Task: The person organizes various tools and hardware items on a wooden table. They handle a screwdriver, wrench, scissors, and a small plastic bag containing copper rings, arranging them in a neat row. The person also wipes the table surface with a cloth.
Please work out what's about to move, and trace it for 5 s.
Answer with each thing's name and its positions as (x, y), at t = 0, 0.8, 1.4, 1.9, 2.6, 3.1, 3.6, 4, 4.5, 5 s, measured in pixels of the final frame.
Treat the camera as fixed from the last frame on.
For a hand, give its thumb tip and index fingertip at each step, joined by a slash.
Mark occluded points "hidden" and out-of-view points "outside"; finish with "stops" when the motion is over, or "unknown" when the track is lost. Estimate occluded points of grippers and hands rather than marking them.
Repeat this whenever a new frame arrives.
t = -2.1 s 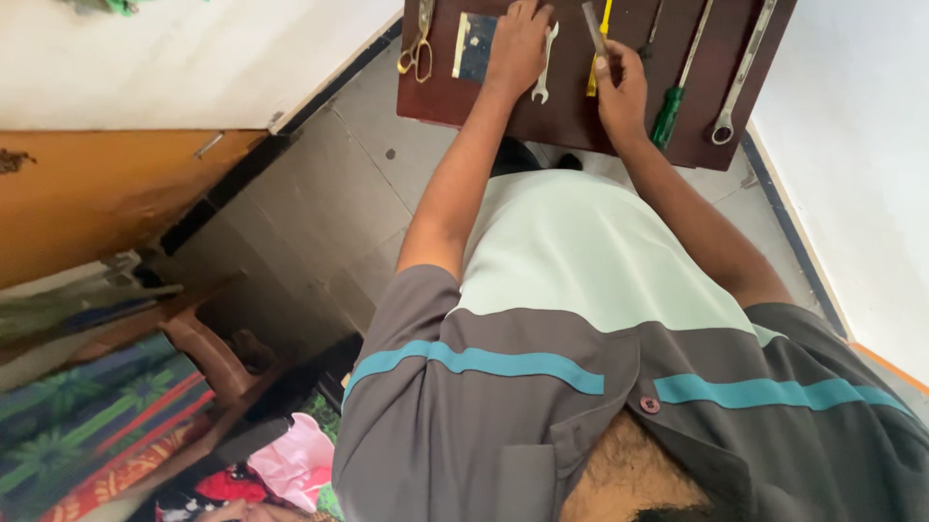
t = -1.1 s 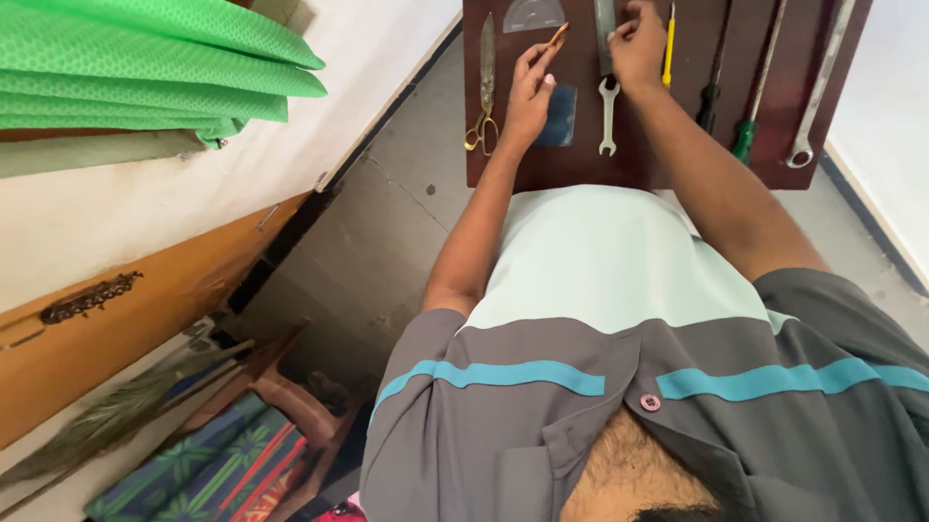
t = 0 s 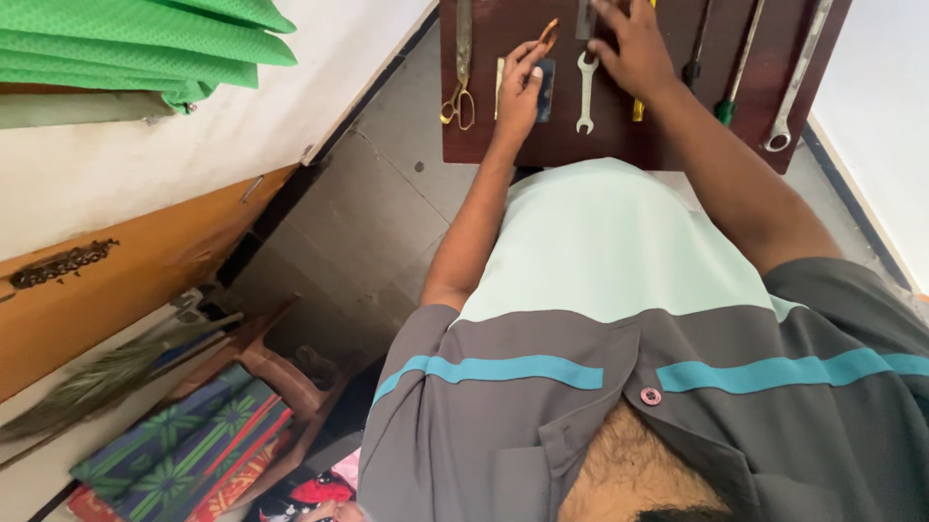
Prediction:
steel ruler: (585, 12) outside stops
copper wire ring: (547, 32) (548, 37) (603, 7) outside (607, 6) outside (599, 36) (612, 39) (618, 21) outside
small clear zip bag: hidden hidden hidden outside outside outside (583, 16) (588, 10) (593, 36) (601, 96)
left hand: (538, 69)/(544, 45) (534, 71)/(544, 51) outside outside outside outside (514, 30)/(522, 12) (545, 39)/(554, 36) (584, 47)/(567, 69) (608, 71)/(581, 79)
right hand: (591, 50)/(596, 6) (569, 82)/(580, 38) (608, 3)/(606, 6) outside outside outside (603, 22)/(593, 33) (622, 15)/(618, 23) (610, 30)/(608, 34) (608, 37)/(607, 26)

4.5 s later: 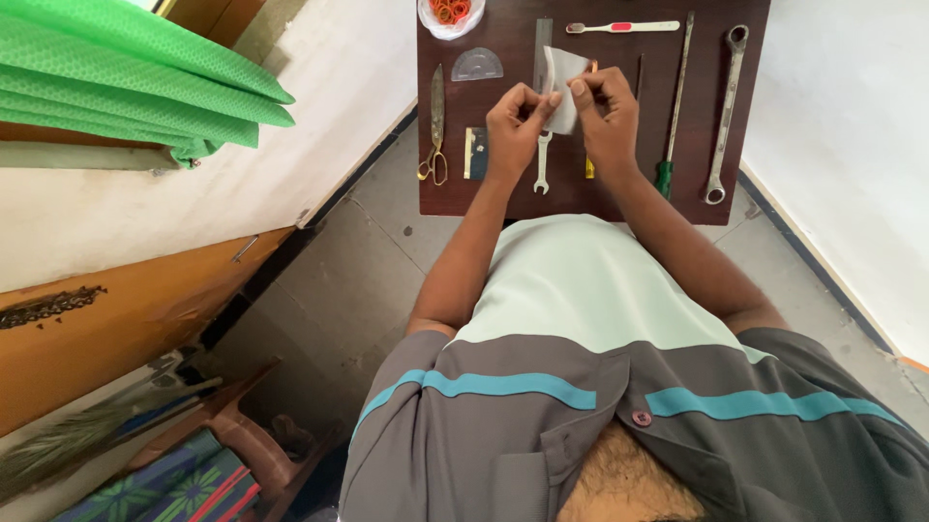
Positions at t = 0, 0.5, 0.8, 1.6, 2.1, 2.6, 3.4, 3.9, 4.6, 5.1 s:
small clear zip bag: (563, 90) (571, 138) (546, 97) (574, 71) (559, 87) (551, 82) (567, 83) (555, 85) (590, 72) (588, 69)
left hand: (556, 98)/(542, 116) (576, 118)/(554, 124) (557, 94)/(546, 90) (569, 84)/(571, 79) (552, 85)/(559, 83) (558, 89)/(557, 99) (576, 91)/(565, 102) (567, 93)/(553, 101) (549, 96)/(557, 98) (547, 90)/(545, 79)
right hand: (577, 85)/(576, 89) (575, 90)/(574, 82) (564, 103)/(570, 98) (572, 95)/(591, 101) (562, 97)/(571, 80) (556, 117)/(560, 88) (592, 77)/(593, 86) (574, 91)/(578, 81) (621, 65)/(617, 63) (615, 65)/(615, 60)

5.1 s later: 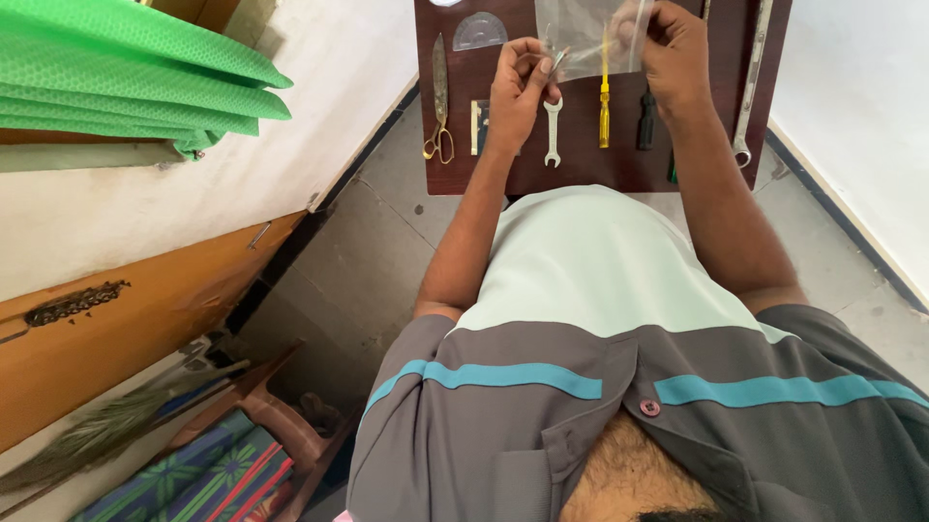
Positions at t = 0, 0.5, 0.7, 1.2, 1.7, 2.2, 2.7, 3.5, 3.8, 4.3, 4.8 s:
copper wire ring: hidden hidden hidden hidden (613, 25) (576, 59) (566, 74) (572, 72) (574, 71) (579, 72) (564, 90)
small clear zip bag: (591, 36) (600, 32) (595, 44) (572, 72) (559, 70) (559, 71) (562, 72) (540, 61) (566, 41) (587, 45) (565, 63)
left hand: (548, 62)/(545, 50) (531, 56)/(513, 29) (598, 106)/(534, 18) (591, 97)/(568, 26) (589, 88)/(551, 31) (590, 89)/(548, 30) (589, 92)/(555, 31) (556, 68)/(515, 30) (554, 74)/(527, 33) (567, 72)/(556, 40) (536, 57)/(544, 56)
right hand: (620, 29)/(619, 24) (614, 35)/(616, 29) (598, 49)/(599, 42) (581, 61)/(581, 48) (624, 25)/outside (595, 54)/(601, 43) (571, 69)/(583, 67) (568, 91)/(572, 61) (593, 54)/(600, 49) (602, 50)/(610, 39) (582, 77)/(586, 70)

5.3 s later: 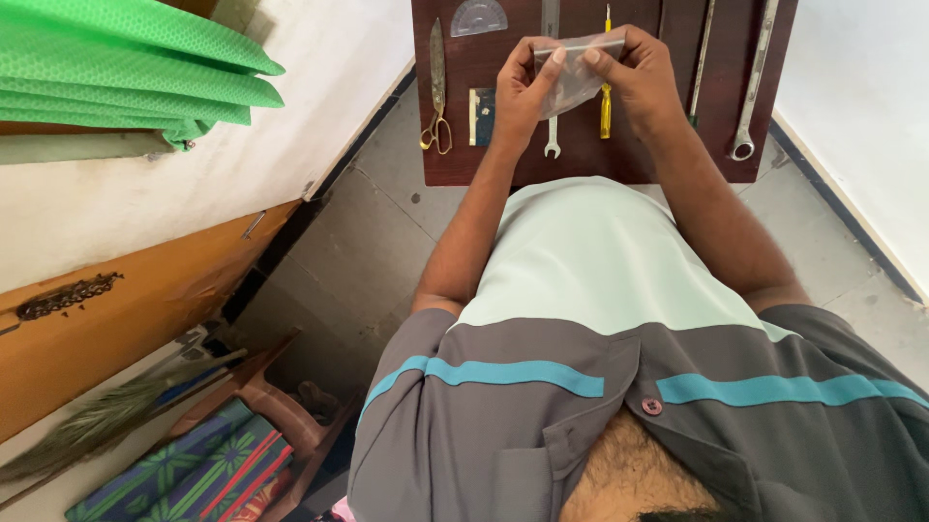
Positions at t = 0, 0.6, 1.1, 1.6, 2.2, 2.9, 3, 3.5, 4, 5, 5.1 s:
copper wire ring: hidden hidden (572, 82) (571, 77) (575, 80) (595, 87) (600, 86) (589, 81) (577, 74) (592, 60) (591, 60)
small clear zip bag: (576, 71) (581, 68) (578, 66) (574, 63) (575, 70) (607, 71) (610, 71) (596, 71) (583, 57) (603, 30) (604, 28)
left hand: (559, 57)/(562, 54) (568, 66)/(570, 60) (554, 57)/(558, 56) (533, 47)/(541, 58) (551, 53)/(555, 53) (594, 82)/(597, 75) (594, 83)/(597, 73) (585, 61)/(582, 54) (555, 40)/(560, 39) (571, 51)/(579, 41) (570, 48)/(577, 35)
right hand: (590, 55)/(592, 52) (586, 60)/(589, 58) (596, 46)/(590, 47) (608, 42)/(589, 43) (604, 47)/(588, 48) (622, 65)/(645, 27) (613, 79)/(633, 38) (602, 79)/(611, 72) (613, 52)/(611, 53) (614, 50)/(606, 40) (615, 47)/(608, 36)

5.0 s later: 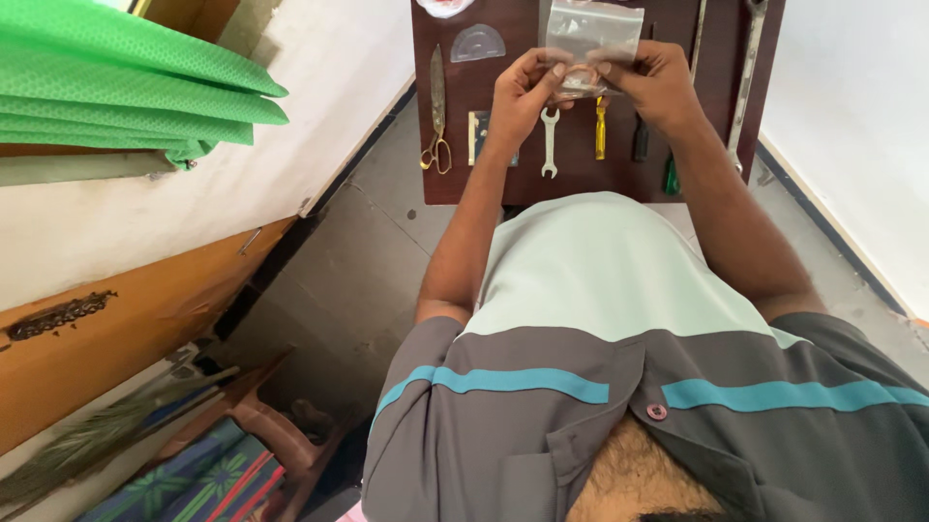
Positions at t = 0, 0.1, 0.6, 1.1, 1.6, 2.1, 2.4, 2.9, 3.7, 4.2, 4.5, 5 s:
copper wire ring: (581, 77) (580, 77) (580, 56) (580, 30) (577, 54) (590, 56) hidden hidden hidden hidden hidden hidden
small clear zip bag: (591, 48) (591, 46) (590, 84) (589, 15) (580, 46) (596, 50) (582, 45) (586, 73) (626, 142) (626, 163) (619, 179) (611, 164)
dark wooden drawer: hidden hidden hidden hidden hidden hidden hidden hidden (622, 173) (617, 145) (608, 144) (608, 150)
left hand: (561, 68)/(568, 59) (559, 66)/(566, 53) (556, 73)/(570, 63) (548, 43)/(558, 25) (552, 49)/(563, 26) (569, 80)/(582, 39) (561, 60)/(569, 37) (582, 81)/(586, 66) (611, 156)/(600, 160) (607, 179)/(597, 159) (582, 172)/(573, 156) (573, 164)/(567, 156)
right hand: (601, 66)/(594, 57) (602, 64)/(595, 53) (606, 68)/(596, 52) (617, 54)/(610, 17) (610, 36)/(600, 24) (624, 32)/(613, 24) (615, 51)/(607, 27) (596, 80)/(592, 63) (641, 144)/(645, 137) (643, 166)/(644, 158) (633, 178)/(633, 171) (629, 162)/(626, 159)

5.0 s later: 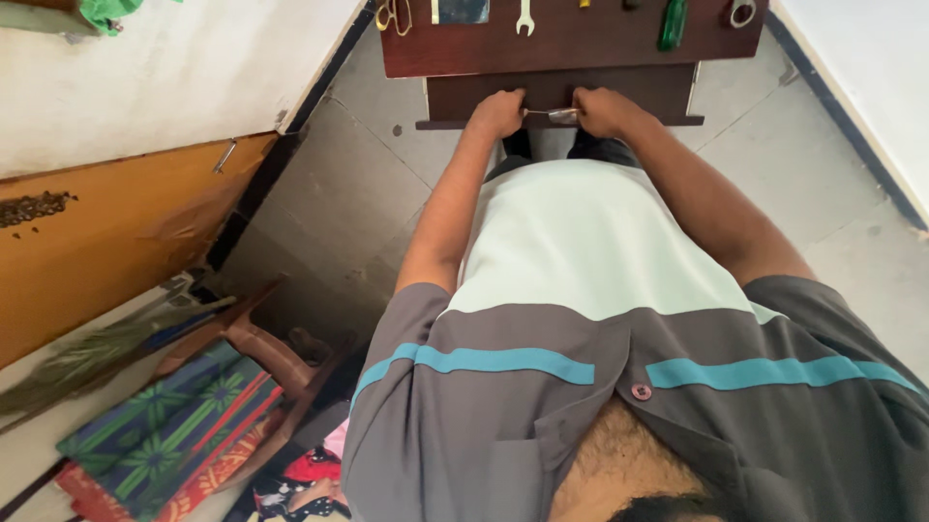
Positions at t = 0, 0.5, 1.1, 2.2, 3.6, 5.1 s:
small clear zip bag: (562, 115) (576, 82) (564, 72) (568, 90) hidden hidden
dark wooden drawer: (559, 99) (564, 101) (564, 97) (576, 92) (585, 117) (585, 117)
thin metal tool: hidden hidden (548, 96) (576, 54) outside outside
left hand: (524, 112)/(519, 102) (523, 116)/(524, 109) (529, 102)/(525, 99) (529, 128)/(535, 55) (577, 1)/(574, 27) outside
right hand: (582, 113)/(580, 109) (596, 82)/(596, 73) (573, 102)/(568, 85) (598, 84)/(584, 76) outside outside

